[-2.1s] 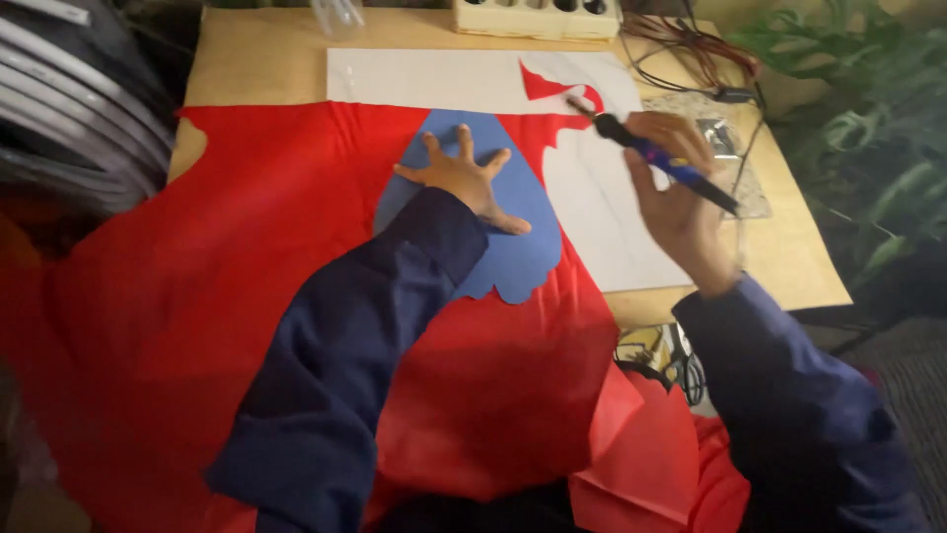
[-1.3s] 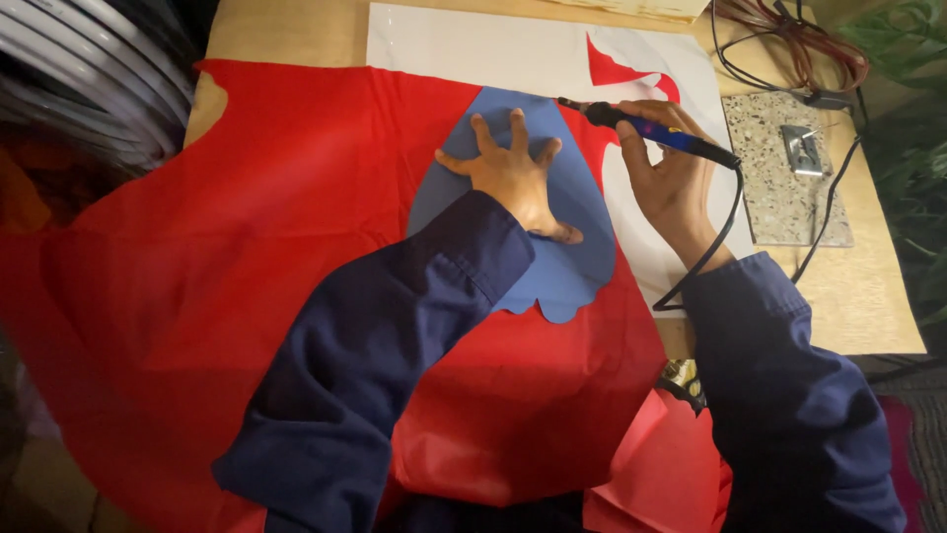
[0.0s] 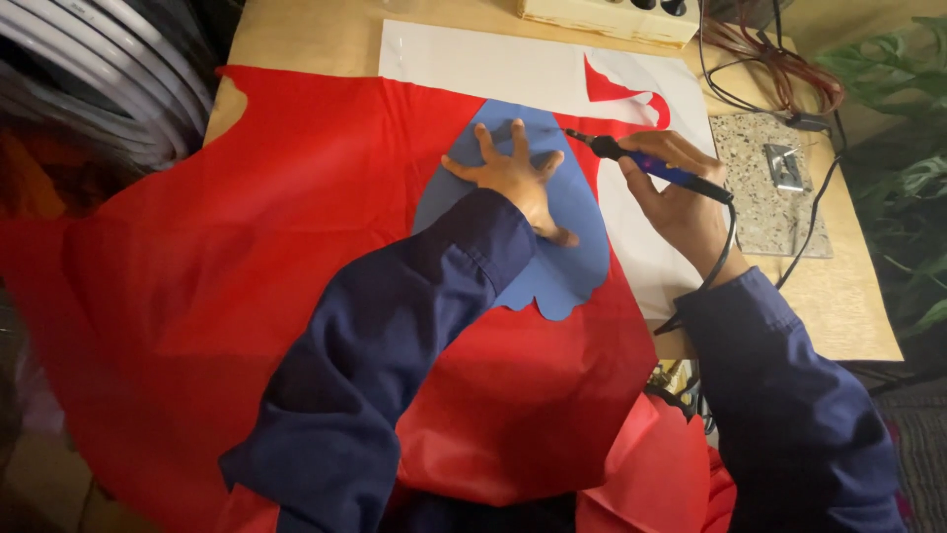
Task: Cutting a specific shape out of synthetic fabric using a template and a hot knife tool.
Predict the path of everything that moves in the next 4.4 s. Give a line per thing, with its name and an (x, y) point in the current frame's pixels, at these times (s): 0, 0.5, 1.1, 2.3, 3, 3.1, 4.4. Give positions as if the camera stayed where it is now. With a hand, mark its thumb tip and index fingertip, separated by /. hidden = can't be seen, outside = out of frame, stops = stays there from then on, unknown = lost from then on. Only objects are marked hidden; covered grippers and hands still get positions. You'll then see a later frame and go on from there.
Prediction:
blue and black hot knife tool: (651, 164) (637, 149) (641, 153) (663, 195) (672, 219) (674, 226) (698, 277)
right hand: (624, 155)/(622, 146) (612, 141)/(608, 128) (613, 142)/(613, 133) (634, 184)/(629, 174) (642, 210)/(639, 199) (644, 215)/(639, 206) (665, 263)/(661, 253)

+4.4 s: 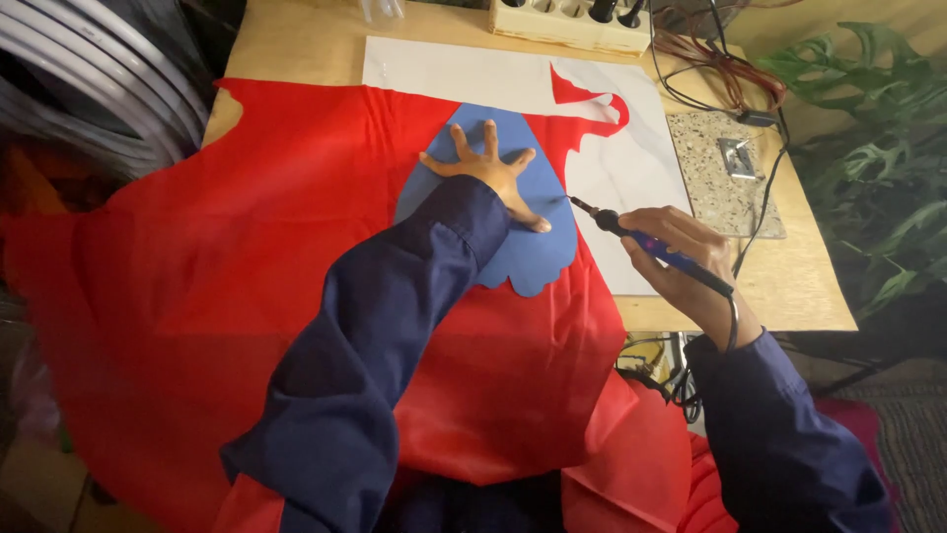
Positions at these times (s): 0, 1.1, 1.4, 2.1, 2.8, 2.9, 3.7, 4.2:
blue and black hot knife tool: (653, 246) (590, 141) (593, 144) (613, 170) (640, 217) (643, 221) (649, 241) (660, 256)
left hand: (547, 232)/(529, 152) (540, 228)/(527, 154) (541, 229)/(528, 154) (542, 231)/(528, 152) (542, 232)/(528, 153) (543, 231)/(527, 153) (546, 229)/(543, 186) (553, 245)/(544, 190)
right hand: (624, 235)/(619, 227) (570, 134)/(569, 124) (571, 137)/(570, 128) (586, 166)/(582, 157) (610, 211)/(607, 200) (613, 214)/(610, 204) (621, 234)/(618, 223) (633, 248)/(628, 237)

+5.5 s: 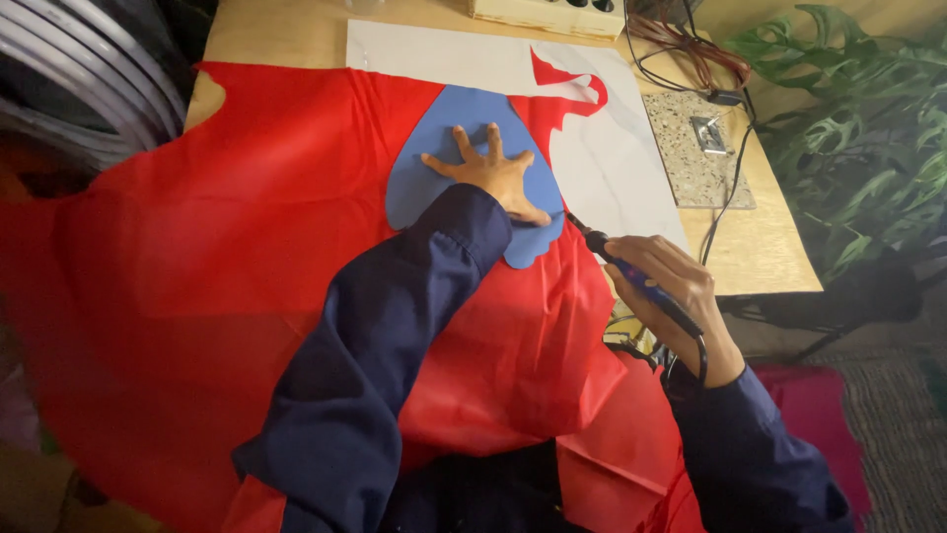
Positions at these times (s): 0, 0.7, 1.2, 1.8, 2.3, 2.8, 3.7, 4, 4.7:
blue and black hot knife tool: (633, 274) (618, 299) (608, 307) (605, 311) (604, 314) (607, 314) (634, 315) (628, 317) (621, 313)
right hand: (602, 269)/(601, 256) (589, 288)/(586, 271) (583, 294)/(581, 280) (580, 297)/(577, 284) (577, 299)/(576, 289) (578, 303)/(576, 290) (607, 297)/(607, 289) (601, 298)/(603, 288) (593, 295)/(593, 285)

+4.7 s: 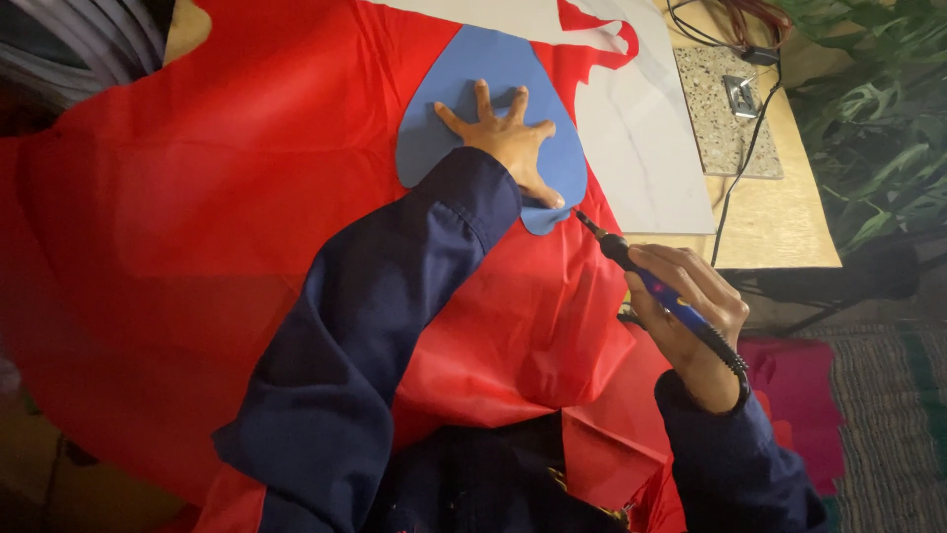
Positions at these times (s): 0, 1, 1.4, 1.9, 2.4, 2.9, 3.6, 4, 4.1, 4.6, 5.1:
blue and black hot knife tool: (658, 289) (647, 308) (645, 309) (654, 309) (673, 299) (666, 287) (657, 300) stops
right hand: (629, 268)/(629, 257) (615, 289)/(618, 276) (611, 290)/(614, 279) (617, 289)/(624, 279) (642, 280)/(642, 269) (636, 266)/(637, 256) (628, 276)/(628, 273) (626, 275)/(625, 274) (625, 274)/(626, 274) (629, 280)/(629, 273) (628, 285)/(628, 271)

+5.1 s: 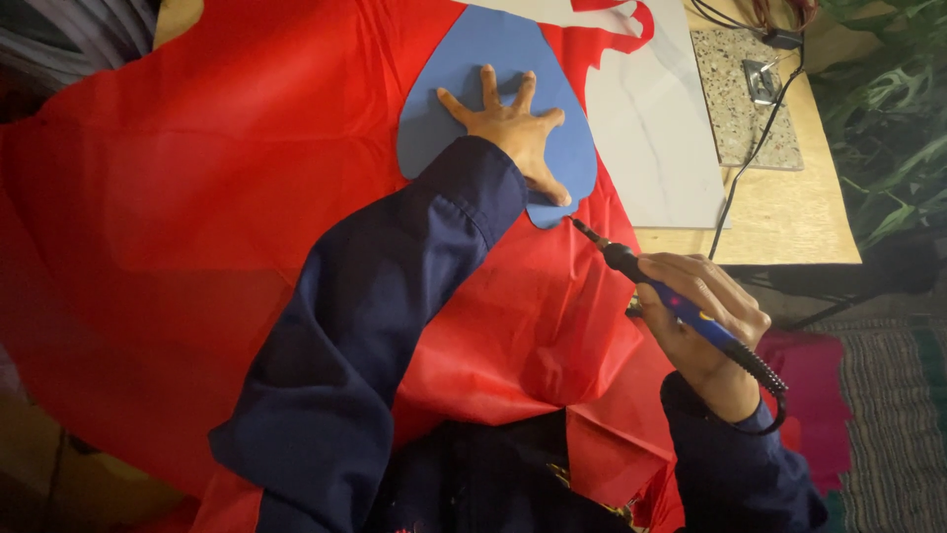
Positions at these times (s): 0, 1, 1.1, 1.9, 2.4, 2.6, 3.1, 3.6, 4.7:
blue and black hot knife tool: (675, 301) (671, 312) (670, 314) (699, 113) outside outside outside outside outside
right hand: (641, 282)/(641, 267) (636, 291)/(638, 280) (634, 292)/(636, 281) (683, 105)/(669, 91) (546, 25)/(547, 9) (540, 27)/(534, 8) (530, 34)/outside (528, 31)/outside outside

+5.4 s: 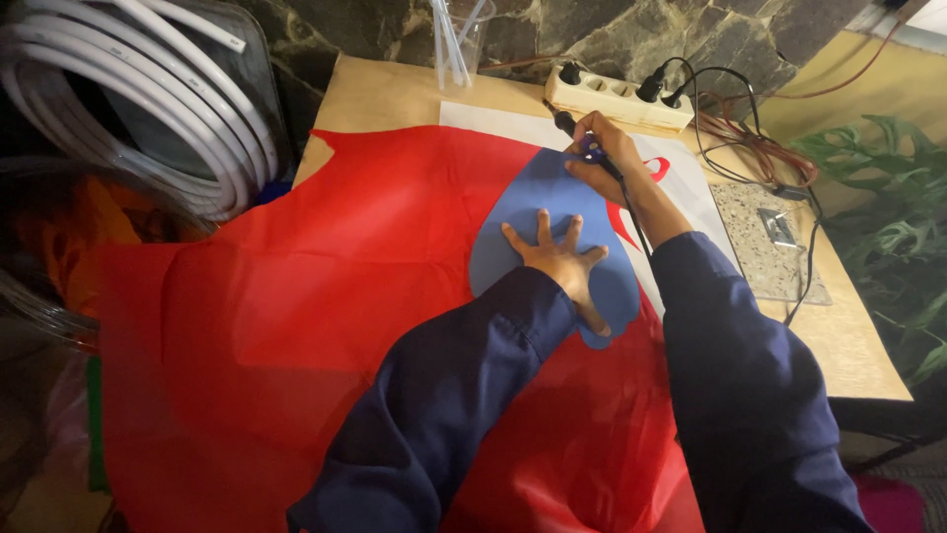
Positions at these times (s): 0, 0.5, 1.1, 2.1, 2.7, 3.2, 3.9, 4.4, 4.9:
blue and black hot knife tool: (586, 144) (578, 142) (586, 138) (878, 345) (714, 393) (675, 384) (668, 384) (686, 392) (703, 397)
large red fabric sheet: (395, 324) (393, 315) (388, 299) stops
left hand: (604, 336)/(607, 252) (603, 327)/(605, 246) (608, 322)/(606, 234) (604, 319)/(603, 246) (596, 306)/(604, 245) (592, 303)/(602, 244) (589, 306)/(602, 245) (590, 312)/(599, 252) (598, 321)/(599, 249)
right hand: (567, 164)/(576, 137) (561, 163)/(566, 144) (581, 162)/(581, 140) (887, 341)/(883, 335) (688, 379)/(700, 369) (650, 368)/(661, 363) (643, 363)/(654, 361) (660, 370)/(670, 371) (677, 375)/(686, 374)

